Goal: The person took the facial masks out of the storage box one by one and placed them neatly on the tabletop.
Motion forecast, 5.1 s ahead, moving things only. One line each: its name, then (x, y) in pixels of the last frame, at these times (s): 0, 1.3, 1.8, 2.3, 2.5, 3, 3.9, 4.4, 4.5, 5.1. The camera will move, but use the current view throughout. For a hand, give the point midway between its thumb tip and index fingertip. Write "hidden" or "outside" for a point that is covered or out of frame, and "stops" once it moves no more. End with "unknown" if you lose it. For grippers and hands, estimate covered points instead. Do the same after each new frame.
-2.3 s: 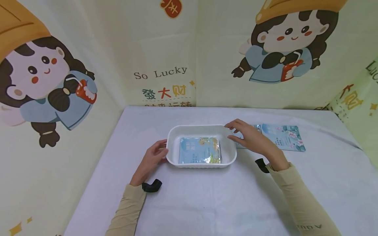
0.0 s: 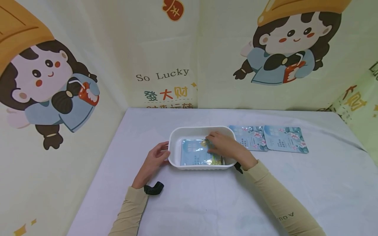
light blue facial mask packet with yellow flowers: (202, 152) (203, 153) (202, 153) (202, 151) (203, 151) (207, 151) (215, 146) (223, 144) (225, 144) (236, 142)
right hand: (207, 147) (206, 150) (207, 146) (209, 142) (210, 142) (213, 140) (225, 134) (233, 132) (235, 131) (248, 130)

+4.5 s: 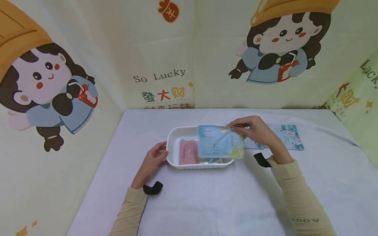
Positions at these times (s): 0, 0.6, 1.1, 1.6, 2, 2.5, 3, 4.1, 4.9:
light blue facial mask packet with yellow flowers: (221, 142) (231, 140) (240, 141) (247, 141) (254, 140) (261, 140) (264, 143) (258, 152) (259, 163)
right hand: (231, 130) (243, 128) (252, 129) (259, 129) (267, 129) (276, 129) (278, 132) (268, 140) (264, 150)

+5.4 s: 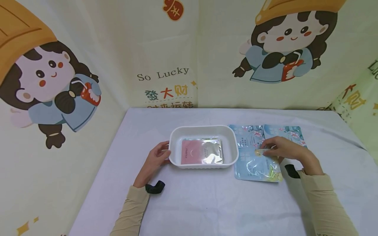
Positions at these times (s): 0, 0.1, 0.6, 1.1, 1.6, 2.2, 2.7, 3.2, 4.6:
right hand: (264, 154) (263, 154) (260, 156) (261, 155) (259, 148) (250, 143) (240, 141) (230, 140) (211, 143)

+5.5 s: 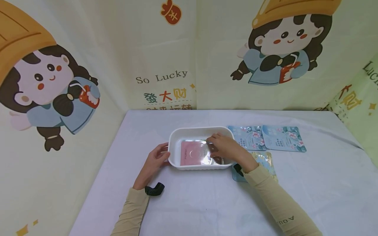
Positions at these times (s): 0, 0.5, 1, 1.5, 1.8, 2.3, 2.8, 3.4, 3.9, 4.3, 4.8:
pink and silver facial mask packet: (201, 153) (201, 153) (201, 152) (202, 153) (201, 152) (201, 152) (201, 151) (203, 151) (204, 148) (208, 145) (213, 142)
right hand: (209, 150) (209, 151) (208, 151) (209, 146) (208, 146) (208, 143) (210, 141) (212, 140) (215, 136) (219, 133) (226, 131)

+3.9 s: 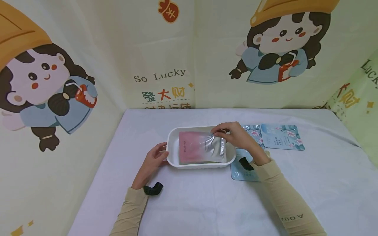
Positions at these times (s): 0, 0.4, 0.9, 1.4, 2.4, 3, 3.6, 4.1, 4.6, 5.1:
pink and silver facial mask packet: (203, 147) (206, 144) (211, 141) (218, 142) (238, 138) (249, 138) (261, 137) (270, 139) (278, 142) (284, 146)
right hand: (213, 135) (218, 132) (224, 130) (231, 130) (253, 126) (264, 126) (278, 126) (288, 128) (294, 130) (301, 133)

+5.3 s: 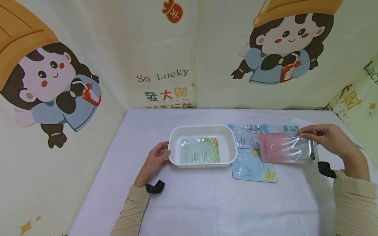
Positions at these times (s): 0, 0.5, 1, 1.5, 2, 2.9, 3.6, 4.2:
pink and silver facial mask packet: (288, 148) (292, 153) (295, 159) (295, 163) stops
right hand: (304, 135) (307, 140) (306, 146) (304, 150) (304, 153) (309, 149) (291, 142) (278, 137)

